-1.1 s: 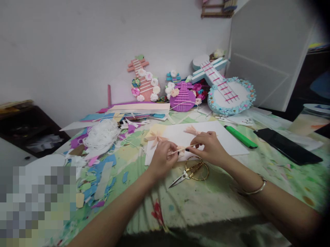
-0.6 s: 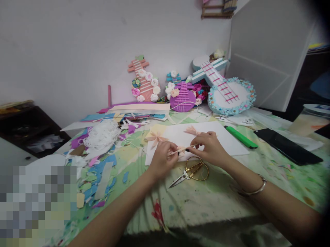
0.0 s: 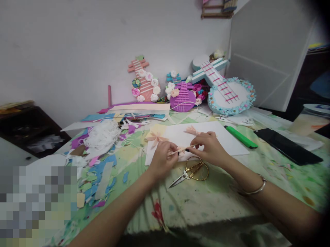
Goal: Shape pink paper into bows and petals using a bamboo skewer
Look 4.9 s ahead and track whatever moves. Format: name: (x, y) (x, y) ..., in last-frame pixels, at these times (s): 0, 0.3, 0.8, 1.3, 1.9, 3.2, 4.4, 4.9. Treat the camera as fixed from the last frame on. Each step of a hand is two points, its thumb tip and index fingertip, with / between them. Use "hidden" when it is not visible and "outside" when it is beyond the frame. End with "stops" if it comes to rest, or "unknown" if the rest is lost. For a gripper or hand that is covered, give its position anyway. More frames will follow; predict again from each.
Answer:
bamboo skewer: (185, 149) (185, 149) (184, 145) (199, 130) (185, 146) (191, 137) (185, 148) (185, 158)
pale pink paper flower: (181, 152) (181, 152) (178, 151) (180, 155) (185, 163) (183, 160) (186, 164) (185, 169)
left hand: (175, 153)/(177, 153) (175, 153)/(177, 153) (174, 151)/(175, 150) (178, 151)/(175, 151) (186, 157)/(181, 158) (180, 151)/(175, 146) (180, 149)/(179, 150) (181, 152)/(179, 153)
right hand: (189, 149)/(192, 149) (189, 149)/(192, 149) (194, 142)/(199, 144) (196, 138)/(199, 141) (188, 156)/(185, 156) (189, 148)/(190, 149) (186, 156)/(187, 155) (190, 161)/(187, 159)

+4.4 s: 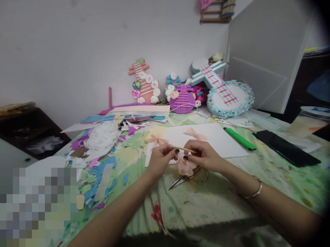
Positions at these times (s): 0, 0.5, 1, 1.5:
bamboo skewer: (184, 150) (185, 160) (188, 148) (189, 151)

